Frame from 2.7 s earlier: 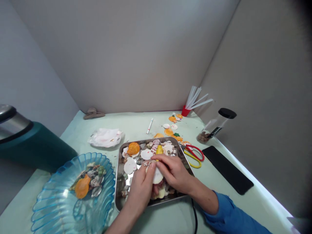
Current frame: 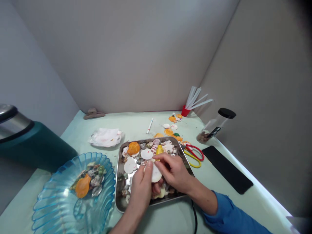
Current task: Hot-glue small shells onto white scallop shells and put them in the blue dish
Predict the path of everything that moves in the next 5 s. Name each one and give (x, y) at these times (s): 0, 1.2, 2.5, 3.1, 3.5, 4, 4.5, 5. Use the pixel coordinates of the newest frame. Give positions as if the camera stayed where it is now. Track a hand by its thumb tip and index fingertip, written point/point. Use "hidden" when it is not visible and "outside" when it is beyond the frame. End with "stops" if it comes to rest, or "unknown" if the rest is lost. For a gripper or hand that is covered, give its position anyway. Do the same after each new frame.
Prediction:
left hand: (153, 161)/(159, 171) (155, 162)/(158, 175) (157, 164)/(160, 179) (159, 165)/(161, 175) (160, 164)/(162, 177) stops

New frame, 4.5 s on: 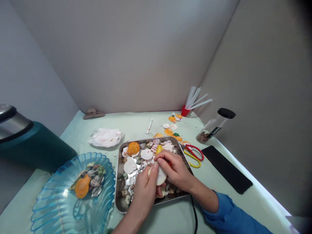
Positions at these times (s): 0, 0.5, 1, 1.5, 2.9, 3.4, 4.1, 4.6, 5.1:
left hand: (159, 163)/(162, 179) (159, 163)/(161, 179) (158, 163)/(161, 178) (159, 163)/(161, 177) (159, 163)/(162, 179) (159, 164)/(162, 179) (158, 163)/(162, 177) (156, 162)/(161, 173) (155, 162)/(161, 174)

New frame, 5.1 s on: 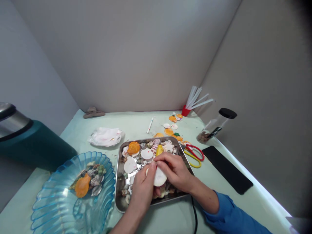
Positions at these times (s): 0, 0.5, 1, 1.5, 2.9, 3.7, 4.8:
left hand: (155, 162)/(161, 174) (156, 162)/(161, 175) (157, 163)/(162, 172) (157, 163)/(162, 174) (157, 163)/(163, 182) (157, 163)/(162, 172) (157, 163)/(162, 173)

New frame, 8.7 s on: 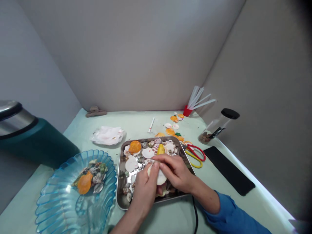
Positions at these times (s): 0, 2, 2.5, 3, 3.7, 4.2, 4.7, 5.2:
white scallop shell with small shells glued on: (158, 174) (164, 169) (161, 171) (161, 169) (158, 175) stops
left hand: (159, 162)/(162, 173) (158, 160)/(163, 165) (156, 162)/(161, 165) (157, 161)/(162, 163) (155, 163)/(159, 168) (156, 163)/(159, 170) stops
right hand: (161, 166)/(153, 160) (164, 164)/(160, 153) unknown

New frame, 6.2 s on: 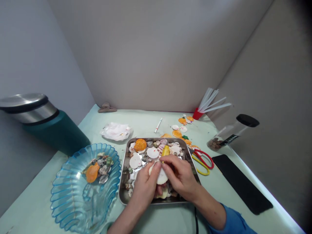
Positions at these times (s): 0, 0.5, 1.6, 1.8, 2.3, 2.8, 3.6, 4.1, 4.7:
left hand: (161, 162)/(164, 172) (162, 163)/(163, 175) (161, 163)/(163, 174) (160, 162)/(164, 172) (158, 161)/(161, 175) (159, 162)/(161, 175) (159, 161)/(161, 170) (156, 160)/(158, 171) (154, 158)/(159, 170)
right hand: (165, 166)/(160, 163) (168, 162)/(166, 166) (166, 162)/(164, 164) (166, 164)/(160, 159) (163, 167)/(156, 165) (162, 167)/(157, 165) (163, 168)/(157, 164) (163, 168)/(160, 162) (164, 167)/(164, 172)

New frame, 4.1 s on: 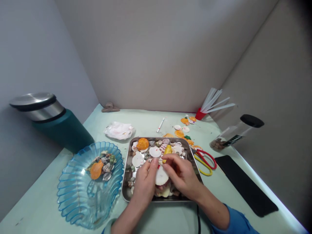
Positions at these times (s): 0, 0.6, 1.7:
right hand: (165, 166)/(162, 161) (167, 166)/(166, 170) (165, 168)/(160, 162)

